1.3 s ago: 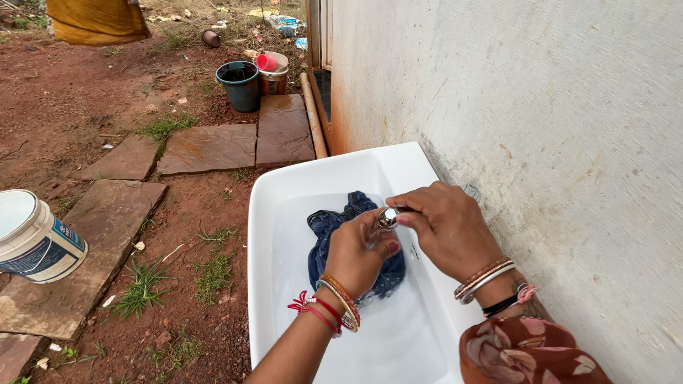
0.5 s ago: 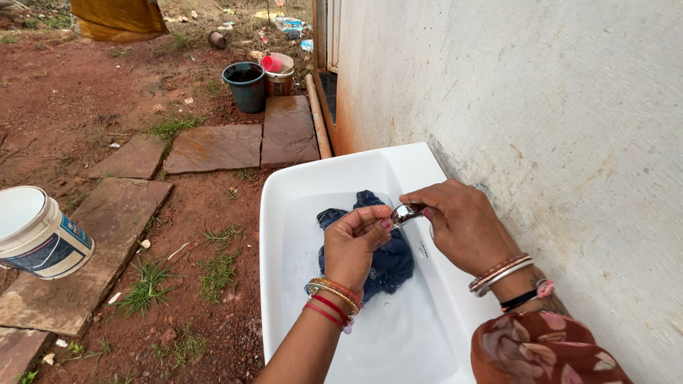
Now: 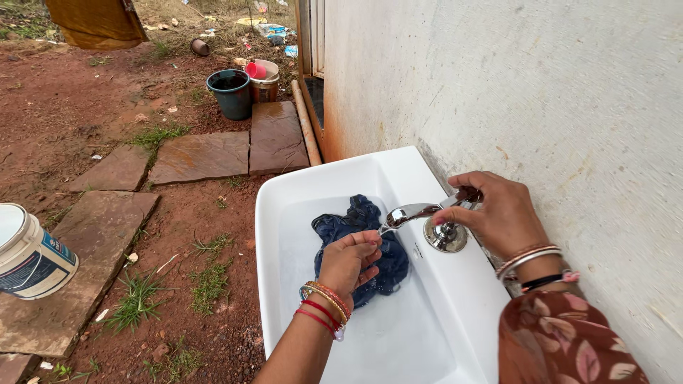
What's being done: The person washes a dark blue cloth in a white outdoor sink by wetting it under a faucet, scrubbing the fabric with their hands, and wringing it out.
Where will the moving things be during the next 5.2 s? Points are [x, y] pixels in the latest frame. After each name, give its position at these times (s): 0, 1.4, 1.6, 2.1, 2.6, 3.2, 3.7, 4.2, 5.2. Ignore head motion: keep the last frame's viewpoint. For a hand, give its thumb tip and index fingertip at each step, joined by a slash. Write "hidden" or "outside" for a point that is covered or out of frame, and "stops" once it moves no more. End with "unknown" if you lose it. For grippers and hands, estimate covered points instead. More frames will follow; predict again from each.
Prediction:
left hand: [373, 243]/[378, 238] [421, 217]/[422, 171] [431, 214]/[419, 209] [416, 203]/[412, 205] [419, 228]/[413, 218] [472, 167]/[453, 190] [467, 173]/[447, 194] [468, 181]/[462, 175] [473, 176]/[457, 190]
right hand: [431, 221]/[454, 184] [468, 214]/[485, 206] [445, 214]/[478, 185] [436, 176]/[447, 188] [423, 179]/[436, 193] [443, 193]/[459, 171] [417, 201]/[455, 180] [448, 187]/[435, 198] [465, 183]/[436, 193]

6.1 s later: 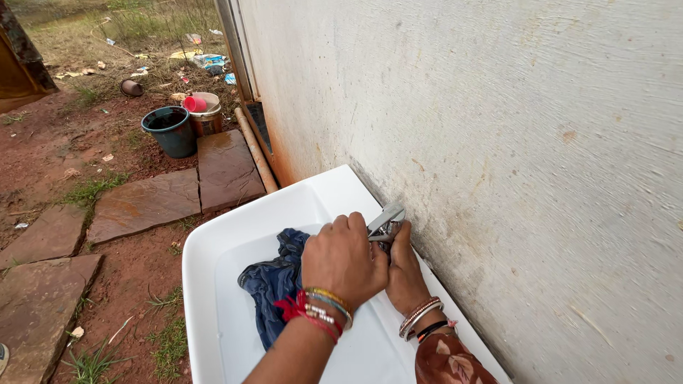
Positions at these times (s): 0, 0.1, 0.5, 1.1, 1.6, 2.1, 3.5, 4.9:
left hand: [375, 247]/[355, 239] [370, 257]/[353, 251] [376, 271]/[364, 254] [381, 282]/[323, 260] [423, 232]/[409, 238] [408, 215]/[398, 224] [375, 215]/[377, 195] [360, 263]/[345, 235]
right hand: [380, 242]/[386, 222] [374, 246]/[380, 231] [374, 249]/[375, 240] [394, 297]/[411, 242] [380, 326]/[421, 242] [383, 314]/[393, 256] [384, 328]/[406, 246] [378, 329]/[405, 246]

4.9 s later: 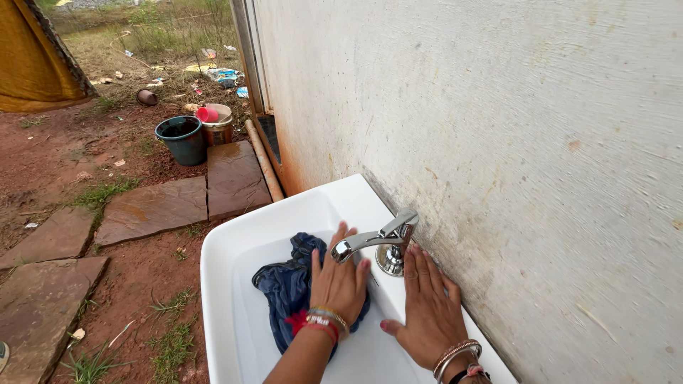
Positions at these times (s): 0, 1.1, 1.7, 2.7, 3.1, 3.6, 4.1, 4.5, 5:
dark blue cloth: [293, 288] [349, 259] [330, 296] [330, 303] [330, 303] [330, 303] [320, 300] [311, 280] [311, 280]
left hand: [366, 263]/[353, 235] [370, 199]/[361, 185] [353, 304]/[331, 284] [300, 355]/[287, 304] [245, 270]/[241, 236] [253, 277]/[237, 238] [300, 282]/[327, 258] [327, 198]/[319, 176] [307, 199]/[300, 179]
right hand: [382, 325]/[411, 247] [383, 317]/[407, 242] [386, 329]/[409, 253] [359, 364]/[373, 303] outside/[319, 332] [326, 341]/[321, 304] [352, 297]/[351, 249] [355, 286]/[346, 242] [357, 276]/[342, 241]

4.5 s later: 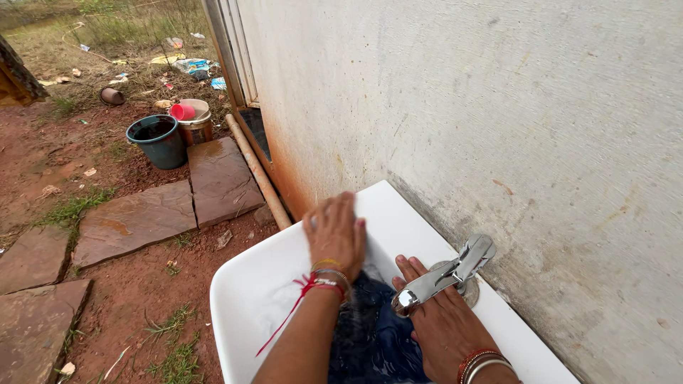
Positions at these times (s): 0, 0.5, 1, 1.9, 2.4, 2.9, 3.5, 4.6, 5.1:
dark blue cloth: [374, 336] [374, 336] [364, 346] stops
left hand: [363, 221]/[349, 194] [338, 224]/[326, 199] [350, 301]/[365, 266] [336, 193]/[320, 220] [312, 286]/[280, 244] [337, 215]/[318, 194] [351, 210]/[313, 233] [281, 370]/[231, 342] outside/[239, 370]
right hand: [417, 336]/[397, 278] [421, 324]/[395, 279] [437, 327]/[401, 293] [442, 329]/[399, 289] [445, 338]/[397, 290] [440, 338]/[404, 298] [442, 335]/[397, 297] outside/[430, 375] outside

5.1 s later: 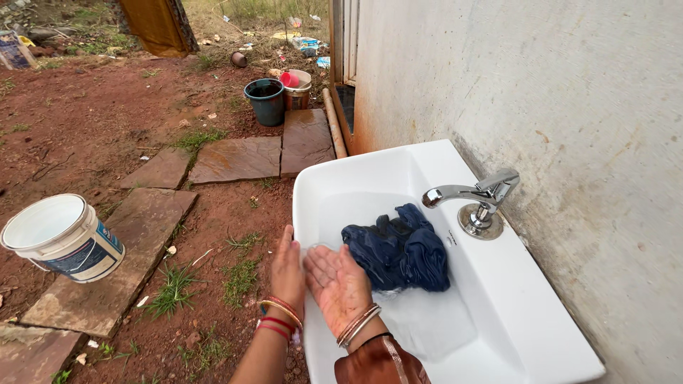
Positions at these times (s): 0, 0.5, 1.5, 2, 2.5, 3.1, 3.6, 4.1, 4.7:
left hand: [298, 245]/[292, 228] [323, 217]/[291, 167] [332, 301]/[318, 258] [372, 288]/[376, 243] [418, 302]/[429, 293] [476, 276]/[488, 297] [563, 368]/[550, 300] [490, 363]/[494, 304] [424, 318]/[443, 331]
right hand: [348, 246]/[320, 247] [359, 281]/[351, 279] [391, 328]/[399, 313] [411, 333]/[421, 299] [443, 323]/[449, 302] [547, 351]/[581, 353] outside/[588, 358] outside/[526, 376] outside/[454, 364]

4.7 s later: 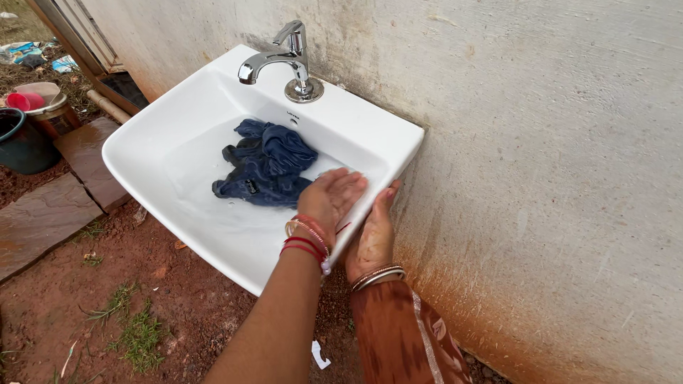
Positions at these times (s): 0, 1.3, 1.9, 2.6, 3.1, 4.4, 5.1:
left hand: [329, 173]/[345, 172] [344, 254]/[346, 217] [330, 308]/[302, 262] [317, 293]/[314, 259] [305, 303]/[312, 267] [305, 301]/[314, 268] [361, 191]/[357, 175]
right hand: [394, 187]/[365, 186] [394, 215]/[347, 226] [341, 209]/[389, 201] [342, 216]/[363, 189] [343, 218]/[365, 190] [345, 218]/[365, 190] [398, 193]/[403, 189]

